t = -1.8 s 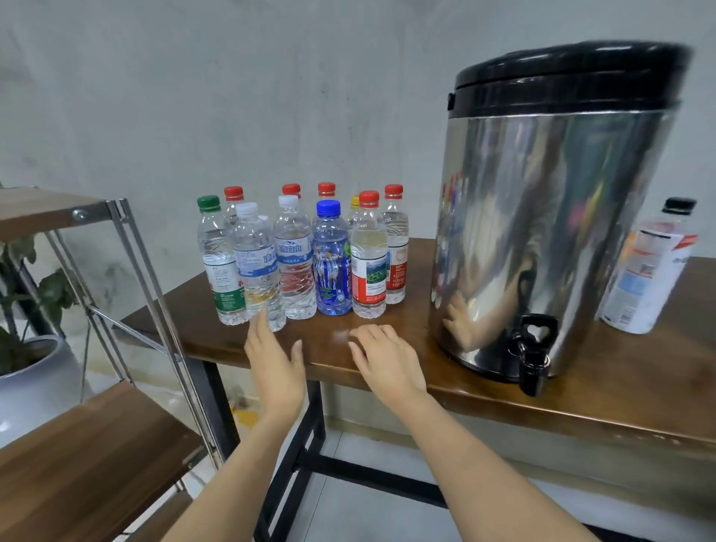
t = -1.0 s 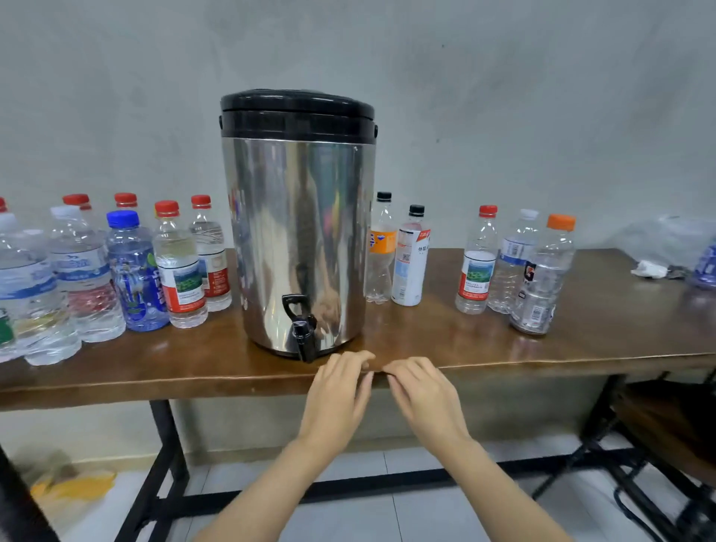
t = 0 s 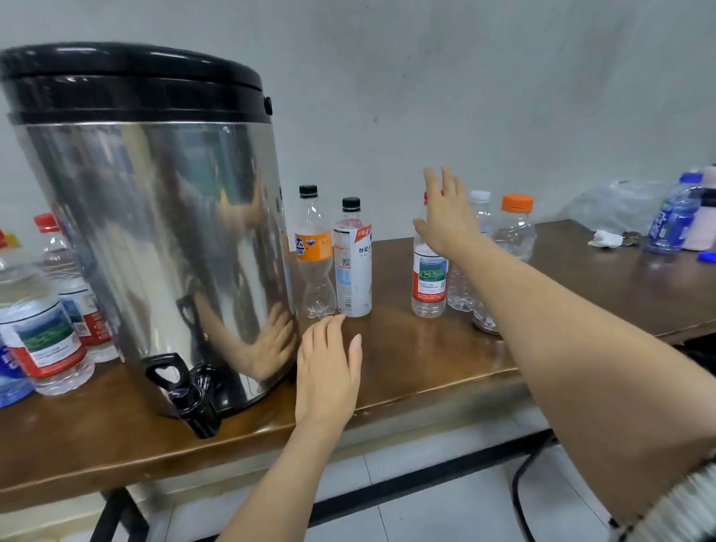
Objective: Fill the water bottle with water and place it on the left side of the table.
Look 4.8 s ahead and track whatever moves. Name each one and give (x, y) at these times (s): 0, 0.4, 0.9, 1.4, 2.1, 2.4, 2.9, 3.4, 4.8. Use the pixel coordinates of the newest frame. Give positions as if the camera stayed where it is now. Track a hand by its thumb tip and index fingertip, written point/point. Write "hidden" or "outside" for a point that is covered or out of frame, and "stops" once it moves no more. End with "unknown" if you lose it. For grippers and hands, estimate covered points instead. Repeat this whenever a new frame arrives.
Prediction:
clear water bottle with red and white label: (430, 266) (423, 263) (377, 297) (288, 378) (122, 505) (123, 523) outside (93, 540) (274, 510)
red bottle cap: (427, 198) (418, 205) (386, 218) (278, 287) outside outside outside outside outside
left hand: (353, 337)/(340, 318) (354, 334)/(341, 317) (398, 353)/(327, 299) (319, 457)/(255, 381) outside/(55, 399) (15, 454)/(34, 412) outside/(6, 409) outside (180, 370)/(190, 322)
right hand: (421, 219)/(433, 169) (409, 217)/(415, 195) (359, 232)/(378, 193) (232, 421)/(300, 303) outside/(78, 426) outside/(87, 443) outside/(57, 446) outside/(49, 449) (221, 533)/(271, 448)

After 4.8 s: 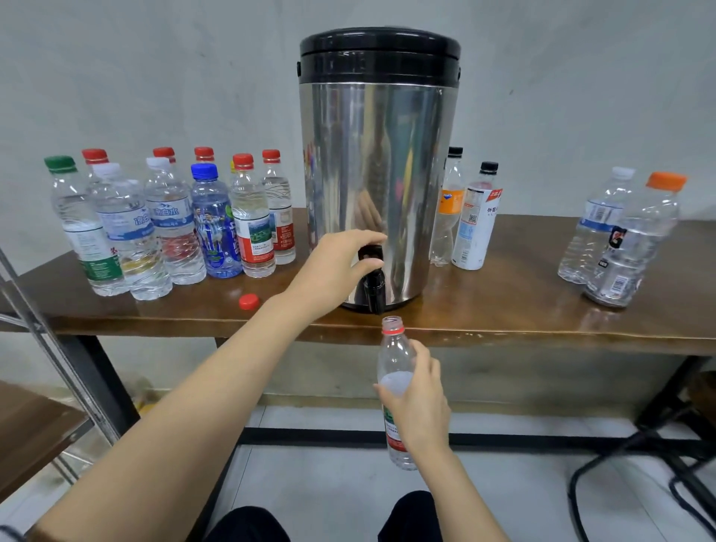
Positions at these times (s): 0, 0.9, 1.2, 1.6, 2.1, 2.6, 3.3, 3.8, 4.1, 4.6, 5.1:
clear water bottle with red and white label: (396, 389) (378, 376) (376, 376) (375, 374) stops
black dispenser tap lever: (370, 255) (371, 258) (370, 265) (367, 287) (357, 299) (359, 282) stops
left hand: (378, 261)/(384, 232) (379, 263)/(379, 252) (376, 269)/(375, 261) (360, 282)/(368, 280) (380, 294)/(370, 291) (351, 287)/(365, 284) stops
right hand: (375, 380)/(411, 339) (355, 365)/(394, 318) stops

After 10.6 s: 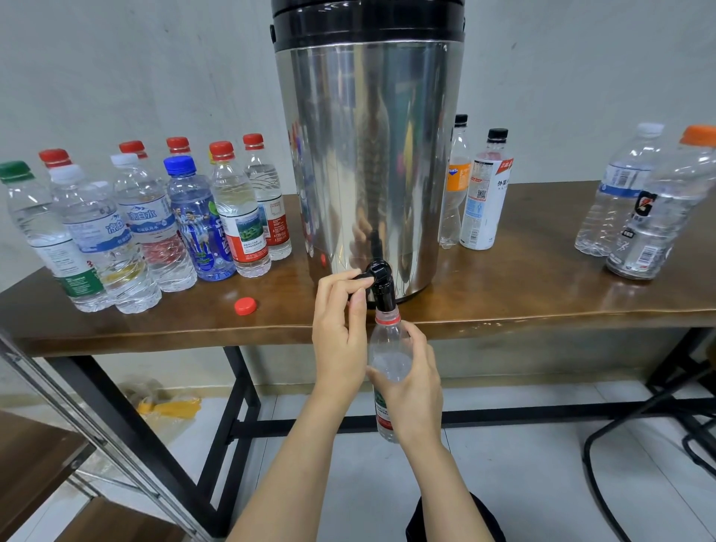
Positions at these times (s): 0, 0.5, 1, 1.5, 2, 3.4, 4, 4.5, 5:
black dispenser tap lever: (365, 278) (364, 278) (364, 278) (363, 278) (364, 278) (364, 288) (376, 267) (382, 255) (376, 253)
left hand: (356, 290)/(372, 280) (356, 289)/(371, 280) (355, 290)/(371, 281) (356, 289)/(372, 280) (355, 289)/(372, 280) (361, 296)/(366, 279) (382, 264)/(381, 266) (390, 254)/(403, 237) (250, 273)/(238, 259)

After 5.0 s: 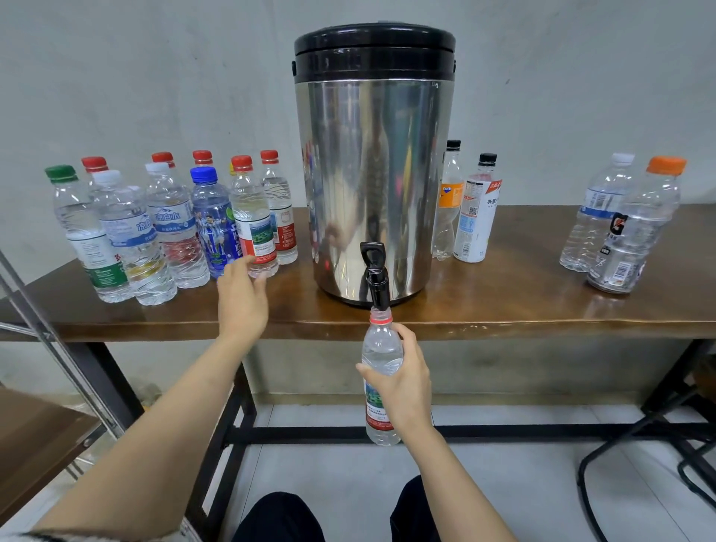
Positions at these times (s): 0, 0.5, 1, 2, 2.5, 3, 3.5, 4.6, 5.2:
clear water bottle with red and white label: (381, 374) (352, 370) (271, 258) (261, 255) (261, 257) (262, 256) (261, 253) (192, 237) (192, 237)
red bottle cap: (255, 303) (256, 305) (251, 268) (239, 173) (242, 178) (243, 176) (244, 180) (167, 171) (167, 171)
left hand: (260, 272)/(250, 259) (257, 306)/(263, 298) (203, 228)/(194, 223) (245, 169)/(241, 159) (246, 165)/(250, 164) (251, 167)/(238, 161) (210, 253)/(206, 235) (229, 276)/(161, 249) (236, 319)/(218, 294)
right hand: (356, 366)/(388, 326) (320, 368)/(351, 320) (222, 240)/(269, 191) (223, 241)/(254, 195) (224, 240)/(256, 196) (224, 240)/(258, 197) (242, 237)/(258, 195) (271, 305)/(275, 281) (274, 321)/(269, 306)

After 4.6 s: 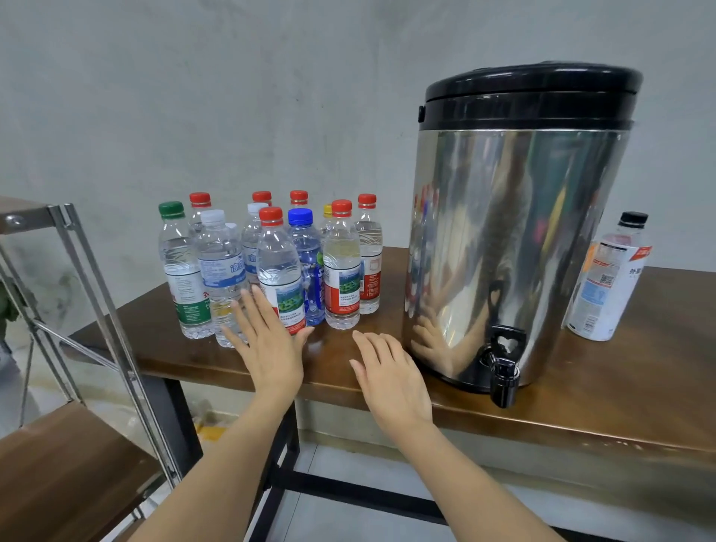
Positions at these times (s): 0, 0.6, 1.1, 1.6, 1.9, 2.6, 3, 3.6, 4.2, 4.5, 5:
Gatorade bottle with orange cap: outside outside outside outside outside outside outside (670, 375) (576, 440) (590, 439) (571, 436)
left hand: (311, 326)/(250, 291) (316, 380)/(300, 348) (548, 462)/(544, 454) (668, 397)/(638, 374) (664, 396)/(627, 368) (660, 397)/(625, 369) (665, 400)/(625, 372) outside (678, 350)/(704, 339) (677, 326)/(683, 307) (611, 332)/(620, 306)
right hand: (353, 367)/(360, 339) (362, 394)/(355, 372) (587, 461)/(567, 441) outside outside outside outside (656, 386)/outside (562, 457)/(611, 360) (554, 443)/(634, 368) (537, 438)/(599, 368)

